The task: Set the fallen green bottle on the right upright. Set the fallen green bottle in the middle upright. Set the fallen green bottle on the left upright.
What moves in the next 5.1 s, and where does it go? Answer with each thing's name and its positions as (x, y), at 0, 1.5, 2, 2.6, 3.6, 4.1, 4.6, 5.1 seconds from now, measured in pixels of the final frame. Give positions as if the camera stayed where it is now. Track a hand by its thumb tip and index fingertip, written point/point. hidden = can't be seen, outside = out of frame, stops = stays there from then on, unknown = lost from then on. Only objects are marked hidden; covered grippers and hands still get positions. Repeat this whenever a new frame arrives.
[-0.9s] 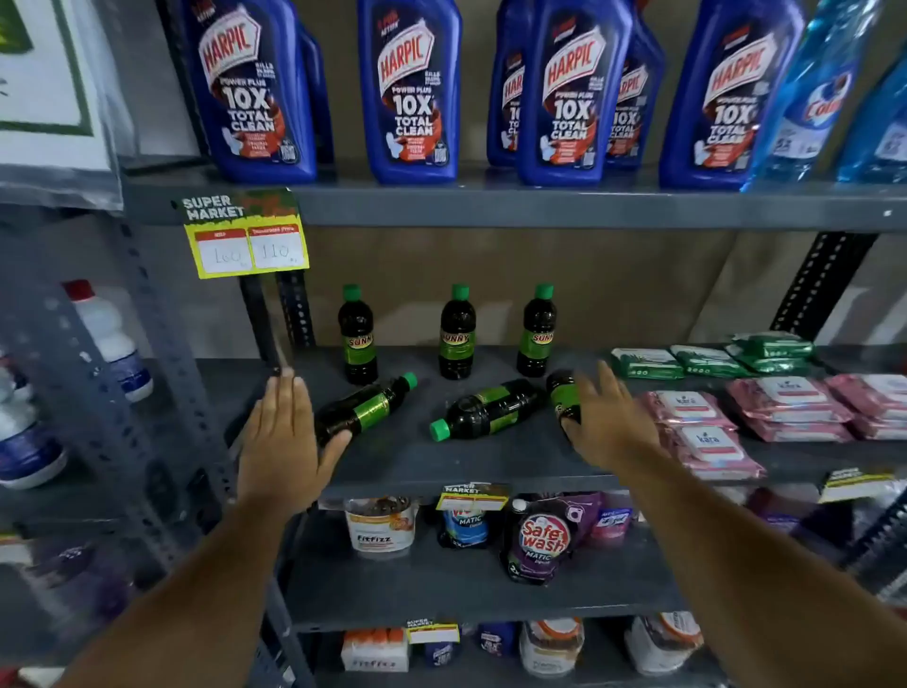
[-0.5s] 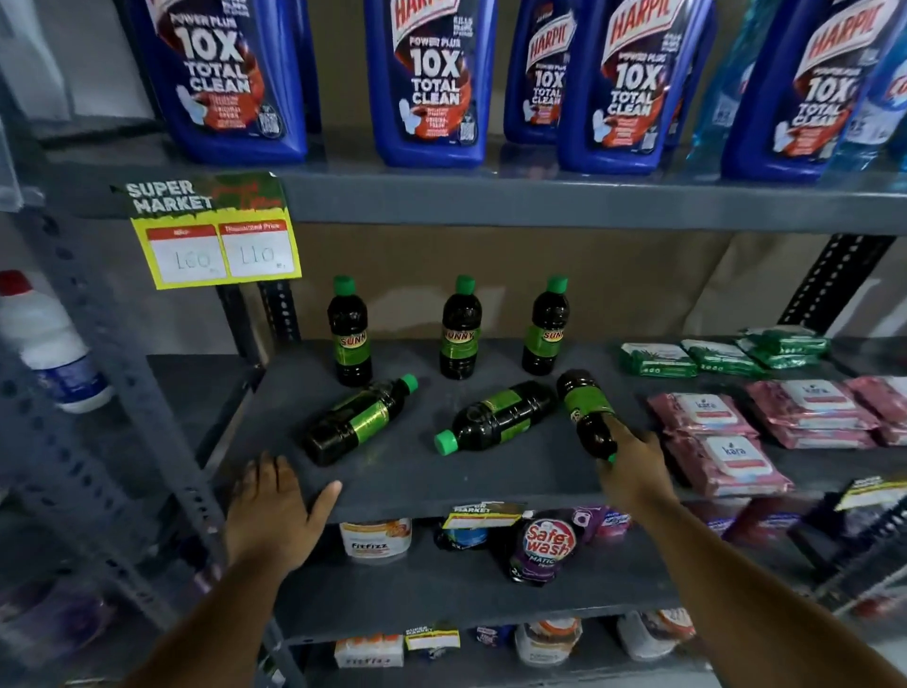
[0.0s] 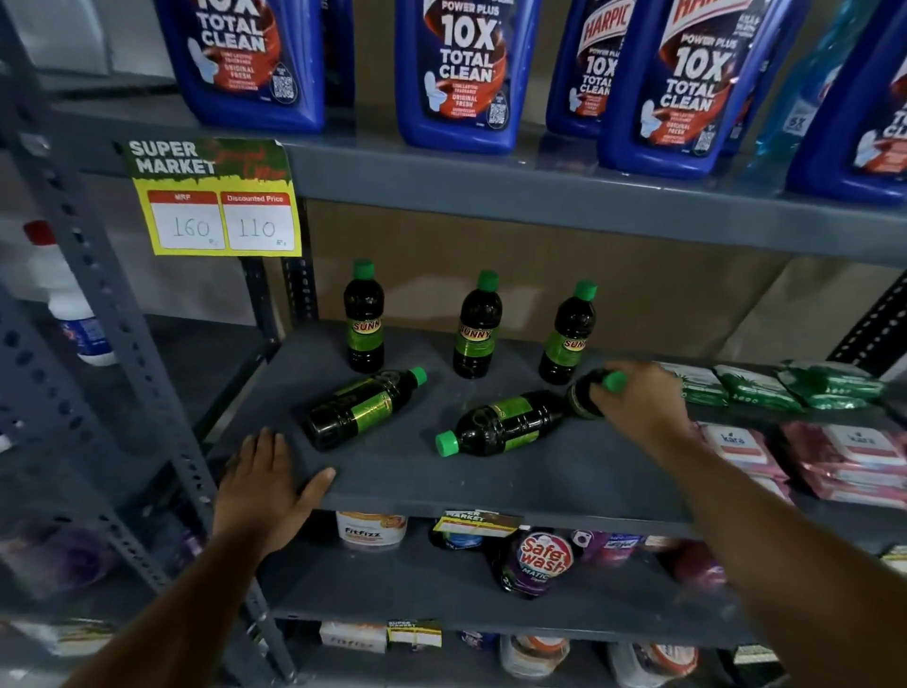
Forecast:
dark Sunny bottle with green cap: (503, 424) (503, 424) (466, 400) (482, 384) stops
dark Sunny bottle with green cap: (361, 407) (361, 407) (361, 407) (361, 407) (361, 407) (360, 403) (356, 374) (358, 371)
left hand: (328, 469)/(277, 436) (332, 470)/(278, 428) (333, 469)/(280, 426) (334, 470)/(279, 426) (299, 453)/(278, 429) (303, 456)/(291, 423) (301, 455)/(292, 416) (305, 454)/(292, 415)
right hand: (596, 390)/(600, 374) (517, 401)/(513, 368) (471, 426)/(472, 367) (458, 411)/(506, 373) (389, 430)/(430, 388) (354, 384)/(371, 391) (338, 415)/(397, 349) (319, 416)/(372, 367)

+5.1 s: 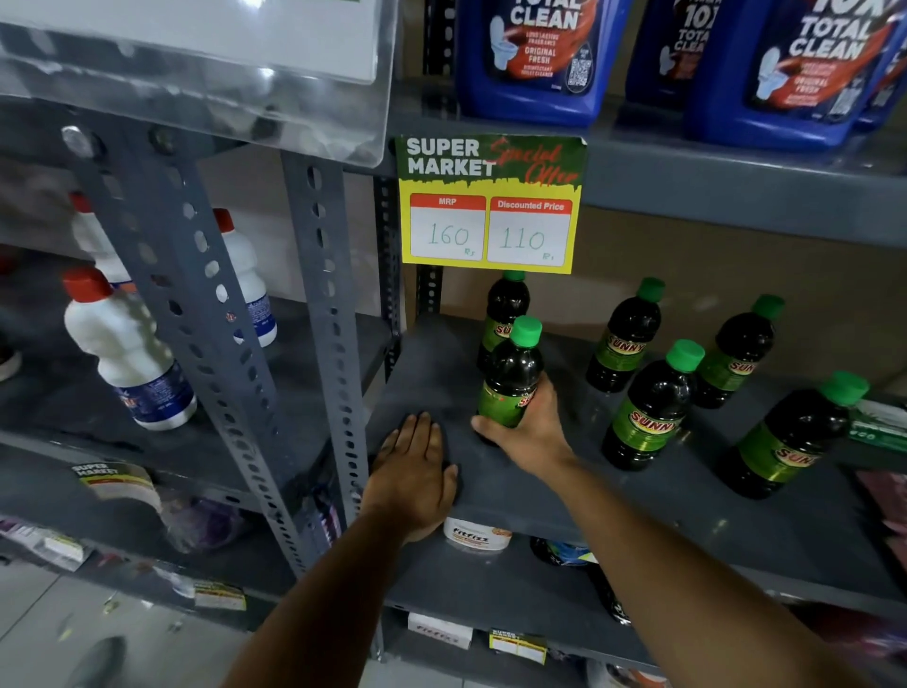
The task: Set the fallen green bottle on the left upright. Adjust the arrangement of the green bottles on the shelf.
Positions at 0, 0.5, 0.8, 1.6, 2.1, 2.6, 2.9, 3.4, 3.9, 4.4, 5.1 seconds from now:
dark Sunny bottle with green cap: (794, 437) (794, 437) (794, 437) (794, 437) (794, 437) (794, 437) (794, 437) (785, 437) (821, 491) stops
dark Sunny bottle with green cap: (652, 407) (652, 407) (652, 407) (652, 407) (653, 408) (655, 450) (659, 462) stops
dark Sunny bottle with green cap: (509, 380) (512, 389) (513, 389) (505, 429) (506, 428) (506, 428) (506, 428) (506, 428) (506, 428) (506, 428) (497, 428)
right hand: (469, 425)/(518, 376) (482, 441)/(528, 397) (483, 443)/(519, 400) (484, 485)/(513, 441) (623, 437)/(683, 404) (614, 493)/(649, 465) (685, 500)/(727, 477) (732, 475)/(775, 458) (753, 525)/(804, 516) (560, 517)/(572, 449) (490, 493)/(522, 448)

